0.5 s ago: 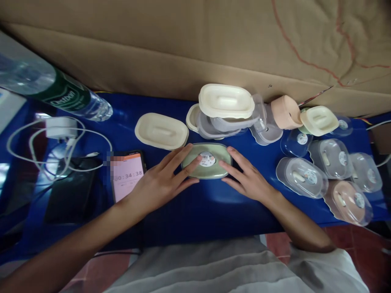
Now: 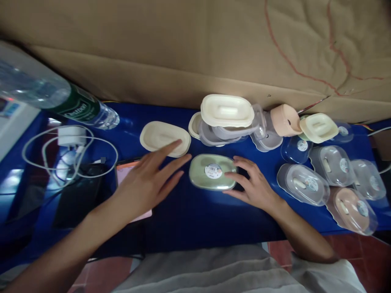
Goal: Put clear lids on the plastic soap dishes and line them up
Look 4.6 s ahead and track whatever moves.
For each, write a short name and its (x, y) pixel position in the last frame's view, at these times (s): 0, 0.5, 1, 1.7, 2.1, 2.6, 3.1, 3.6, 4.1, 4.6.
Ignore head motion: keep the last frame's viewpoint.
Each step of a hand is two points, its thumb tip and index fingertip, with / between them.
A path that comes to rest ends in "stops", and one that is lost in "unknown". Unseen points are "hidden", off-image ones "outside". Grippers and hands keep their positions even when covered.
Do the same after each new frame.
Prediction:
green soap dish: (213, 173) (197, 172) (197, 172) (181, 163) (177, 159) (182, 166) (182, 166) (182, 166) (168, 152) (164, 146)
clear lid with sticker: (213, 171) (197, 169) (197, 169) (180, 160) (176, 158) (181, 164) (181, 164) (181, 164) (167, 149) (163, 142)
cream soap dish tray: (165, 138) (165, 138) (165, 138) (165, 138) (165, 138) (165, 138) (159, 147) (209, 200) (207, 204) (207, 204)
cream soap dish tray: (227, 111) (227, 111) (227, 111) (227, 111) (227, 111) (227, 111) (231, 110) (231, 155) (215, 166) (211, 162)
clear lid with sticker: (259, 121) (259, 121) (268, 132) (252, 177) (257, 170) (259, 167) stops
left hand: (179, 173)/(190, 156) (155, 154)/(163, 138) (166, 172)/(176, 153) (180, 180)/(182, 171) (185, 176)/(183, 163) (140, 147)/(154, 136) (152, 174)/(159, 167) (202, 219)/(209, 215) (165, 171)/(170, 158) (196, 200)/(201, 185)
right hand: (226, 188)/(224, 175) (244, 162)/(261, 136) (268, 155)/(279, 141) (236, 202)/(229, 191) (243, 192)/(235, 183) (245, 173)/(239, 160) (239, 135)/(238, 124) (242, 178)/(233, 175) (232, 189)/(224, 178) (246, 162)/(237, 152)

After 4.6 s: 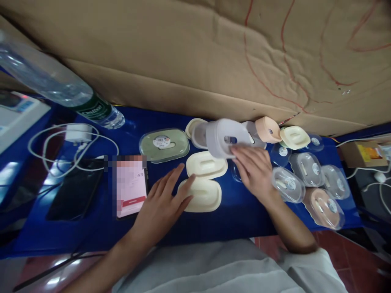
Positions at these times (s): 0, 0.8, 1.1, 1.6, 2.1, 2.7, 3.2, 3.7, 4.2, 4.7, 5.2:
cream soap dish tray: (206, 164) (206, 164) (206, 164) (206, 164) (206, 164) (206, 164) (203, 161) (207, 180) (207, 180) (207, 180) (210, 196)
grey soap dish: (229, 138) (197, 201) (199, 200) (205, 199) (200, 204) (198, 203) (177, 185) (159, 146) stops
clear lid with sticker: (238, 171) (238, 171) (245, 173) (208, 195) (198, 201) (198, 201) (176, 182) (159, 143) stops
grey soap dish: (200, 137) (200, 137) (200, 137) (200, 137) (200, 137) (200, 137) (200, 137) (200, 137) (210, 137) (210, 173) (203, 182)
clear lid with sticker: hidden (217, 136) (217, 136) (217, 136) (217, 136) (217, 136) (217, 136) (217, 136) (225, 131) (219, 137) (219, 137)
left hand: (189, 196)/(195, 182) (179, 217)/(188, 210) (183, 214)/(191, 207) (193, 212)/(194, 189) (186, 215)/(193, 189) (188, 213)/(198, 194) (172, 196)/(171, 172) (162, 158)/(153, 131) (193, 157)/(204, 145) (197, 187)/(207, 184) (197, 200)/(204, 192)
right hand: (234, 161)/(226, 151) (223, 201)/(216, 185) (240, 187)/(239, 162) (215, 216)/(211, 188) (200, 225)/(194, 201) (198, 226)/(195, 198) (213, 193)/(207, 172) (225, 178)/(222, 156) (232, 145)/(233, 136) (237, 148)/(231, 142) (212, 176)/(202, 170)

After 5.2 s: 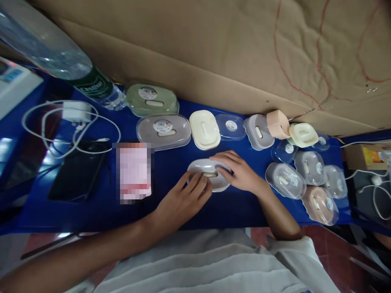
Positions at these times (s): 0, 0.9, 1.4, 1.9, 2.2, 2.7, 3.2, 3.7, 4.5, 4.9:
grey soap dish: (209, 173) (198, 187) (194, 174) (195, 174) (195, 175) (192, 174) (196, 172) stops
clear lid with sticker: (230, 126) (230, 126) (230, 126) (230, 135) (224, 139) (192, 173) (194, 171) (197, 170) stops
cream soap dish tray: (205, 129) (215, 151) (235, 164) (236, 167) stops
left hand: (201, 190)/(208, 183) (187, 203)/(195, 196) (189, 190)/(193, 183) (189, 190)/(191, 175) (187, 191)/(182, 172) (188, 188)/(169, 166) (188, 187)/(177, 165) (188, 185)/(182, 160) (188, 185)/(184, 156) (188, 185)/(184, 154)
right hand: (218, 168)/(208, 161) (219, 171)/(216, 162) (240, 177)/(239, 160) (231, 152)/(227, 135) (220, 154)/(221, 127) (199, 189)/(189, 168) (199, 188)/(190, 171) (202, 184)/(191, 169) (205, 184)/(191, 170) (202, 185)/(187, 174)

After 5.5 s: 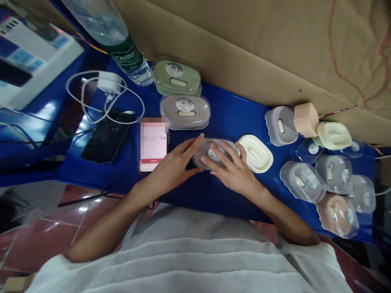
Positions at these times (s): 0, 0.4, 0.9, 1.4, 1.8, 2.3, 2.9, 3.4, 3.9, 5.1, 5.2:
grey soap dish: (214, 155) (213, 156) (226, 138) (246, 107) stops
clear lid with sticker: (215, 152) (214, 153) (227, 135) (249, 102) stops
cream soap dish tray: (255, 154) (255, 154) (255, 154) (246, 153) (227, 160) (226, 160) (213, 159) (213, 160) (213, 162) hidden hidden
peach soap dish: (306, 120) (306, 120) (306, 120) (306, 120) (306, 120) (296, 124) (290, 128) (206, 159) (215, 148) (209, 153) (210, 153)
clear lid with sticker: hidden hidden hidden hidden hidden hidden hidden (295, 124) (295, 124) (274, 130) (285, 128)
grey soap dish: (281, 126) (281, 126) (281, 126) (281, 126) (279, 129) (249, 147) stops
left hand: (199, 167)/(205, 134) (199, 167)/(205, 133) (201, 162)/(207, 134) (206, 172)/(218, 159) (206, 172)/(211, 168) (206, 173)/(210, 170) (201, 171)/(198, 165) (191, 168)/(195, 143) (198, 165)/(207, 150) (196, 167)/(199, 158) (196, 166)/(199, 153)
right hand: (214, 170)/(200, 159) (214, 171)/(201, 159) (226, 152)/(222, 132) (243, 164)/(240, 147) (267, 142)/(271, 130) (286, 134)/(282, 122) (281, 141)/(281, 129) (220, 180)/(207, 175) (225, 170)/(213, 162) (263, 137)/(282, 119) (268, 135)/(290, 115)

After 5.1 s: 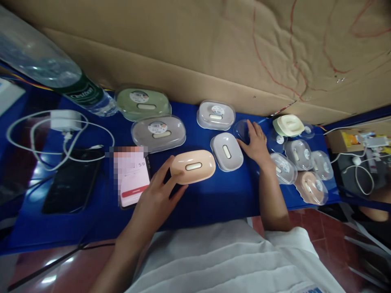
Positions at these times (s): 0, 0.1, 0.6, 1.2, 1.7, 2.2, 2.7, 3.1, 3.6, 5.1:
peach soap dish: (193, 167) (194, 166) (190, 172) (193, 174) (204, 151) (205, 141) (205, 141) (205, 141) (205, 141) (228, 140)
clear lid with sticker: (246, 131) (252, 128) (191, 168) (194, 171) (206, 149) (207, 138) (207, 138) (207, 138) (207, 138) (230, 138)
grey soap dish: (227, 152) (227, 152) (227, 152) (227, 152) (239, 152) (227, 178) (206, 178) (206, 180) (205, 187) (269, 129)
clear lid with sticker: (277, 142) (277, 142) (277, 142) (277, 142) (277, 142) (277, 142) (245, 144) (246, 143) (207, 184) (271, 126)
grey soap dish with clear lid: (285, 168) (285, 168) (285, 168) (285, 168) (285, 168) (285, 168) (285, 168) (285, 168) (285, 168) (275, 171)
left hand: (184, 183)/(185, 174) (184, 182)/(183, 170) (183, 183)/(176, 156) (184, 185)/(183, 162) (196, 166)/(186, 144) (216, 195)/(224, 187) (196, 194)/(203, 187) (192, 193)/(195, 171) (194, 197)/(196, 168) (212, 165)/(224, 154)
right hand: (239, 138)/(249, 120) (241, 137)/(253, 117) (190, 187)/(179, 166) (189, 189)/(180, 169) (234, 173)/(231, 162) (264, 168)/(259, 157) (241, 152)/(244, 139) (237, 154)/(243, 148) (220, 203)/(205, 195) (270, 180)/(277, 168)

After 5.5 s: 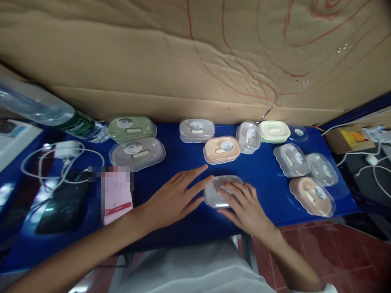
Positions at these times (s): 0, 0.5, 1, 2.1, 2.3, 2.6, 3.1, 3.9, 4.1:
grey soap dish with clear lid: (224, 191) (186, 183) (186, 183) (181, 159) stops
cream soap dish tray: (274, 130) (274, 130) (274, 130) (274, 130) (274, 130) (271, 131) (273, 130) (210, 194) (205, 191)
left hand: (200, 194)/(212, 178) (173, 212)/(163, 189) (181, 207)/(170, 184) (162, 195)/(157, 175) (172, 197)/(173, 180) (175, 193)/(177, 177) (176, 192)/(177, 181) (202, 213)/(206, 196) (194, 209)/(199, 201)
right hand: (220, 208)/(217, 191) (186, 201)/(180, 180) (186, 203)/(183, 184) (191, 179)/(179, 162) (223, 159)/(221, 139) (264, 139)/(269, 123) (271, 138)/(269, 129) (209, 207)/(201, 198) (226, 186)/(218, 173)

